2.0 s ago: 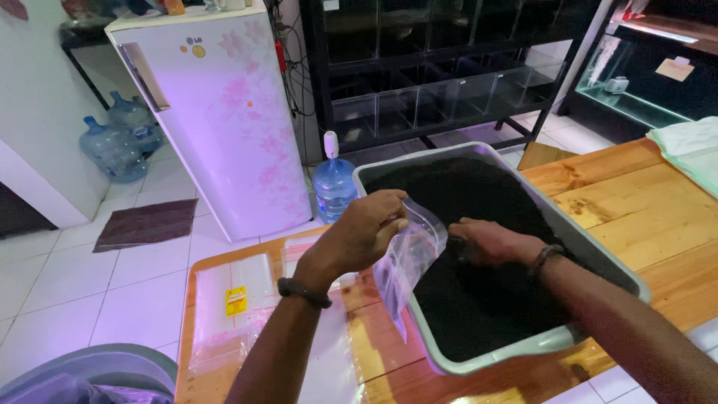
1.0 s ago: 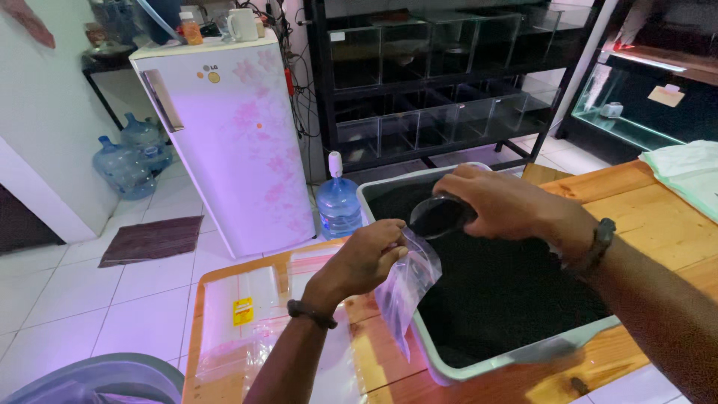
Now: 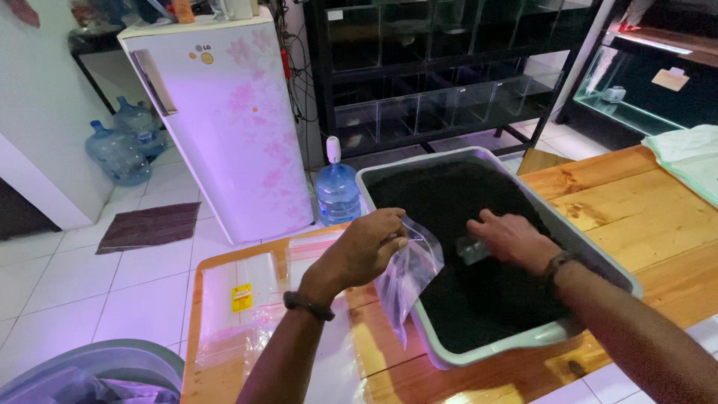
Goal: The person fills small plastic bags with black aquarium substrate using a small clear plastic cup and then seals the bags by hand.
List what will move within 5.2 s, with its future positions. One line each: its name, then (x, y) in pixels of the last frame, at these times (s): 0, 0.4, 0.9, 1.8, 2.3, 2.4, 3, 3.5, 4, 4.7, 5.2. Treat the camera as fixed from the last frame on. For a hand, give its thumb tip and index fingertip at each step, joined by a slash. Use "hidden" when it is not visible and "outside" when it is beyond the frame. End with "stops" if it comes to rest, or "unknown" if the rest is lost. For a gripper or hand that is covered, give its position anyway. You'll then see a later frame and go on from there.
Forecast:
clear plastic scoop cup: (473, 249) (462, 261) (458, 226) (442, 207) (475, 270) (469, 269) (463, 234) (443, 222) (451, 207) (458, 267) (458, 260)
right hand: (494, 255)/(469, 233) (471, 283)/(457, 258) (457, 261)/(448, 223) (472, 215)/(442, 191) (486, 278)/(459, 249) (479, 282)/(457, 252) (472, 267)/(458, 233) (467, 240)/(442, 205) (476, 224)/(449, 184) (463, 282)/(446, 263) (461, 290)/(442, 271)

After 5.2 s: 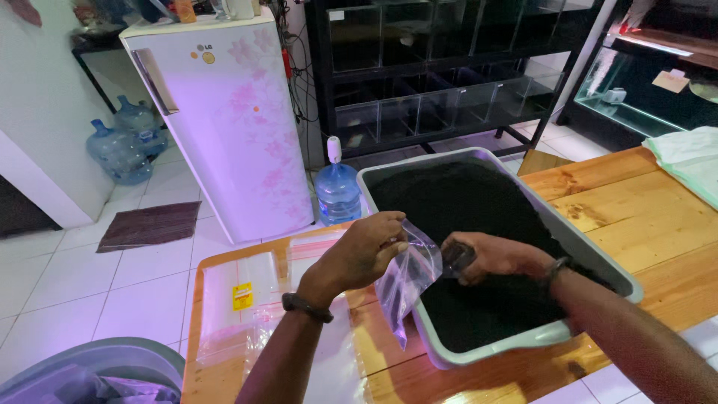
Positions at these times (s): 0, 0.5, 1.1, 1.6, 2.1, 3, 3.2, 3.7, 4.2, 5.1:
clear plastic scoop cup: (457, 259) (465, 202) (430, 210) (461, 267) (448, 272) (426, 226) (423, 220) (466, 244) (451, 268) (454, 216)
right hand: (460, 289)/(441, 270) (473, 241)/(459, 196) (454, 228)/(424, 196) (474, 278)/(452, 255) (449, 300)/(434, 283) (454, 240)/(416, 212) (457, 232)/(414, 209) (487, 258)/(461, 233) (453, 285)/(436, 267) (471, 248)/(451, 207)

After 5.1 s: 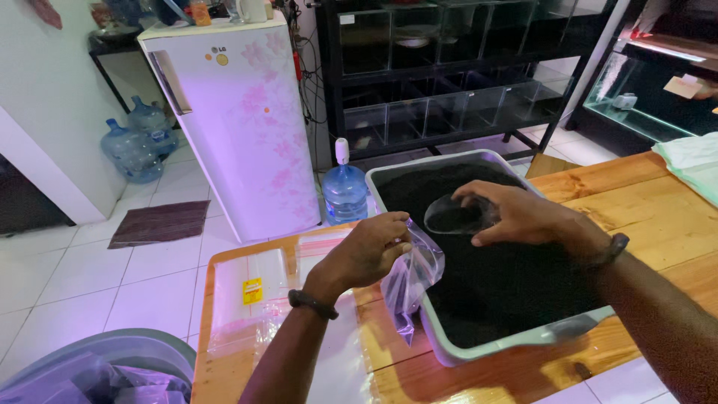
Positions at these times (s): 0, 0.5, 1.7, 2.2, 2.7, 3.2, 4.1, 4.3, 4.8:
clear plastic scoop cup: (460, 214) (429, 222) (467, 277) (472, 224) (432, 221) (496, 257) (465, 272) (470, 243) (456, 226)
right hand: (477, 247)/(457, 206) (462, 235)/(421, 212) (474, 302)/(456, 285) (488, 256)/(466, 218) (459, 235)/(423, 209) (520, 268)/(490, 241) (475, 295)/(456, 275) (475, 280)/(459, 243) (473, 255)/(453, 209)

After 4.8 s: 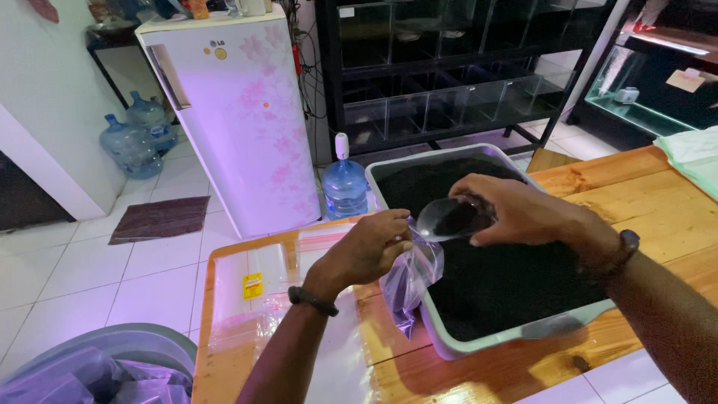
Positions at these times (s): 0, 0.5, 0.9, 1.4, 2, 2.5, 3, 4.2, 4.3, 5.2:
clear plastic scoop cup: (454, 219) (435, 209) (488, 224) (472, 273) (469, 266) stops
clear zip bag of black substrate: (412, 275) (411, 272) (410, 272) (410, 274) (400, 274) (399, 278) (358, 280) (296, 333) (297, 336) (292, 345)
left hand: (414, 250)/(410, 251) (409, 252)/(407, 253) (409, 252)/(404, 255) (409, 253)/(408, 253) (382, 221)/(395, 214) (387, 228)/(386, 238) (324, 242)/(327, 246) (267, 325)/(260, 329) (271, 324)/(270, 326) (295, 321)/(295, 312)
right hand: (471, 248)/(452, 203) (467, 222)/(429, 194) (490, 262)/(499, 218) (457, 286)/(463, 254) (424, 290)/(426, 285) (429, 283)/(429, 280) (411, 256)/(406, 256) (342, 311)/(338, 309) (335, 318)/(333, 305) (314, 315)/(310, 308)

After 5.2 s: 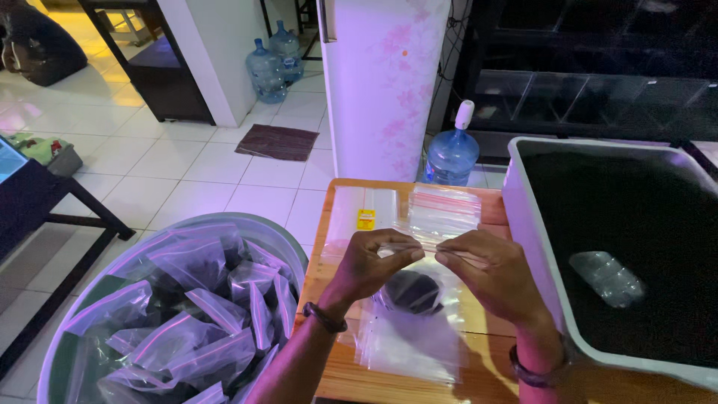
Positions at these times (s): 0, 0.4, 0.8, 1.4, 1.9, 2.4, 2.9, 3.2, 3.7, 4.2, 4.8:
clear zip bag of black substrate: (413, 281) (413, 281) (413, 279) (413, 279) (421, 273) (420, 274) (420, 275) (421, 274) (417, 278) (413, 273) (275, 257)
left hand: (422, 261)/(422, 253) (426, 261)/(428, 256) (414, 262)/(416, 257) (424, 262)/(423, 252) (409, 249)/(406, 245) (413, 251)/(408, 240) (414, 251)/(409, 241) (411, 255)/(409, 249) (400, 260)/(401, 254) (391, 258)/(394, 254) (241, 251)/(244, 242)
right hand: (441, 262)/(439, 254) (436, 260)/(432, 257) (438, 262)/(433, 261) (433, 259)/(430, 254) (483, 263)/(487, 261) (443, 269)/(441, 270) (471, 265)/(474, 269) (603, 272)/(608, 271) (464, 281)/(474, 251) (456, 258)/(452, 260) (313, 225)/(308, 225)

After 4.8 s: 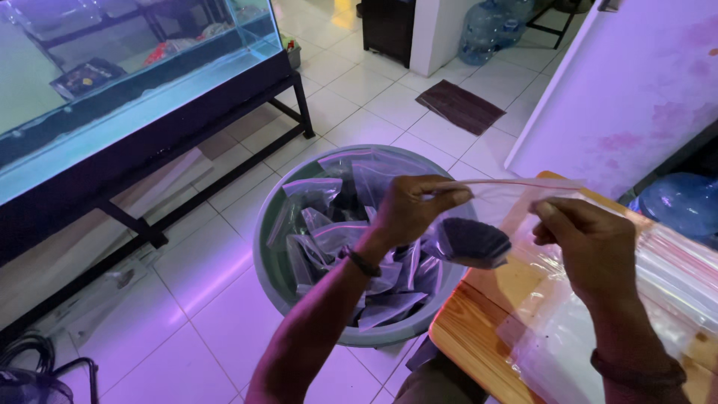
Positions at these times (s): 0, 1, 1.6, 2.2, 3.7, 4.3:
clear zip bag of black substrate: (485, 224) (351, 197) (351, 198) (357, 203) hidden hidden
left hand: (466, 204)/(470, 196) (345, 180)/(346, 174) (348, 170)/(348, 172) (350, 184)/(331, 153) (530, 335)/(532, 337) (532, 365)/(525, 337)
right hand: (543, 213)/(535, 211) (366, 200)/(365, 204) (356, 205)/(356, 208) (383, 218)/(384, 218) (542, 350)/(541, 342) (560, 350)/(563, 340)

